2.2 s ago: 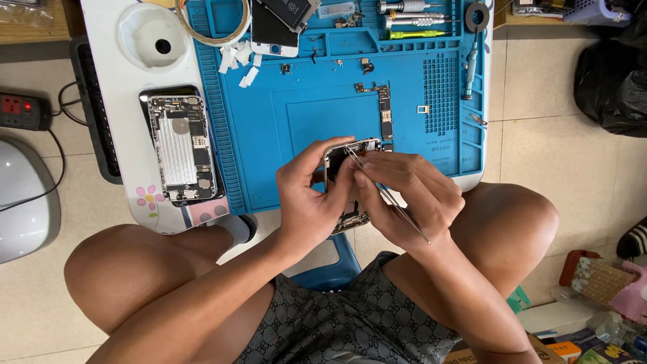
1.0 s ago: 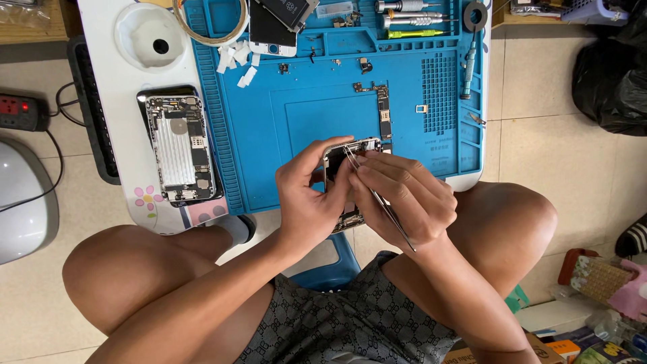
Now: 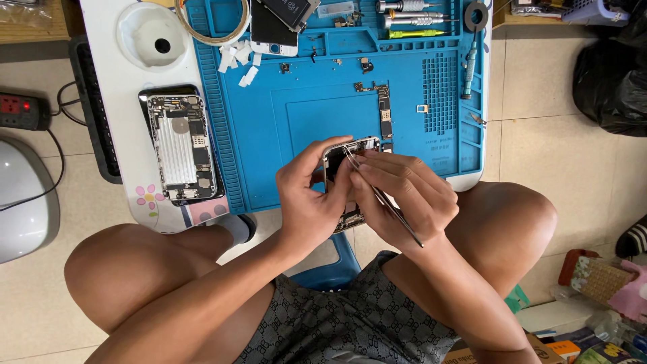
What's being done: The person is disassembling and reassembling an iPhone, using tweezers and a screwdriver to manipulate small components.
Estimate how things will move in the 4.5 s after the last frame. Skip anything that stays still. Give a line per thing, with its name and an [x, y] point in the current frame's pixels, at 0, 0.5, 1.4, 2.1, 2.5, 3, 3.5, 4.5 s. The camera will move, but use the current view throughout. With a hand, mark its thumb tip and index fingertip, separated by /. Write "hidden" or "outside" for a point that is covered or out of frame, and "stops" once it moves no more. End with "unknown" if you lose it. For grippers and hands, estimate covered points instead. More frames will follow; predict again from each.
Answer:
gold iPhone rear housing: [352, 184] [350, 183] [351, 183] [352, 184] [356, 176] [326, 180] [328, 197] [370, 170]
curved metal tweezers: [384, 198] [385, 194] [379, 195] [392, 191] [406, 186] [418, 168] [443, 189] [416, 170]
left hand: [345, 158]/[349, 138] [346, 157]/[347, 138] [344, 157]/[347, 138] [351, 156]/[355, 134] [343, 146]/[356, 118] [314, 135]/[335, 121] [313, 148]/[333, 134] [353, 144]/[371, 112]
right hand: [355, 169]/[355, 175] [356, 166]/[356, 170] [357, 171]/[354, 175] [362, 164]/[364, 166] [375, 160]/[379, 158] [386, 152]/[393, 142] [409, 171]/[416, 165] [369, 146]/[378, 154]

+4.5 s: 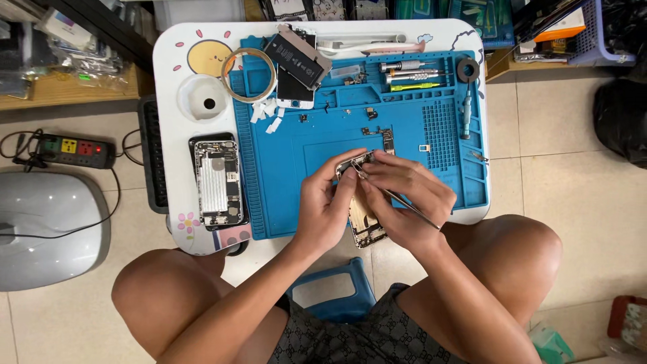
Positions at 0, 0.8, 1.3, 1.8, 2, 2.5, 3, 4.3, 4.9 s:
curved metal tweezers: [396, 197] [386, 203] [386, 206] [387, 206] [384, 208] [386, 207] [383, 210] [381, 204] [381, 204]
right hand: [359, 177]/[364, 183] [362, 177]/[358, 189] [362, 180]/[356, 192] [359, 181]/[356, 189] [360, 182]/[353, 193] [360, 182]/[353, 192] [363, 183]/[354, 195] [353, 178]/[353, 189] [351, 182]/[355, 185]

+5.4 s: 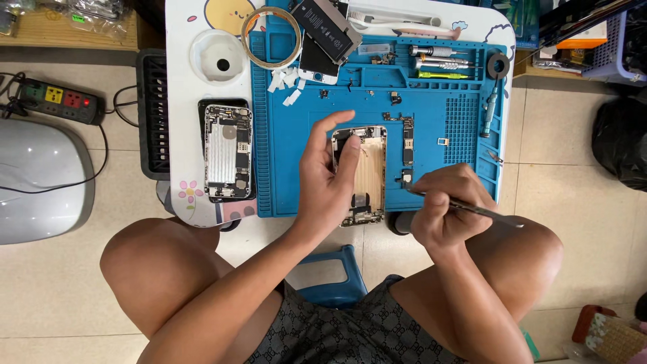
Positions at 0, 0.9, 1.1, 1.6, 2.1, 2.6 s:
gold iPhone rear housing: [359, 176] [345, 187] [348, 180] [356, 134] [352, 145] [352, 150]
curved metal tweezers: [465, 206] [405, 173] [400, 165] [432, 141] [515, 131] [503, 153]
left hand: [352, 140]/[352, 110] [340, 157]/[335, 128] [362, 161]/[343, 119] [344, 159]/[347, 110] [341, 166]/[348, 128] [341, 172]/[341, 136]
right hand: [434, 190]/[415, 187] [360, 173]/[365, 168] [366, 164]/[371, 175] [410, 132]/[405, 135] [512, 131]/[483, 133] [494, 150]/[493, 139]

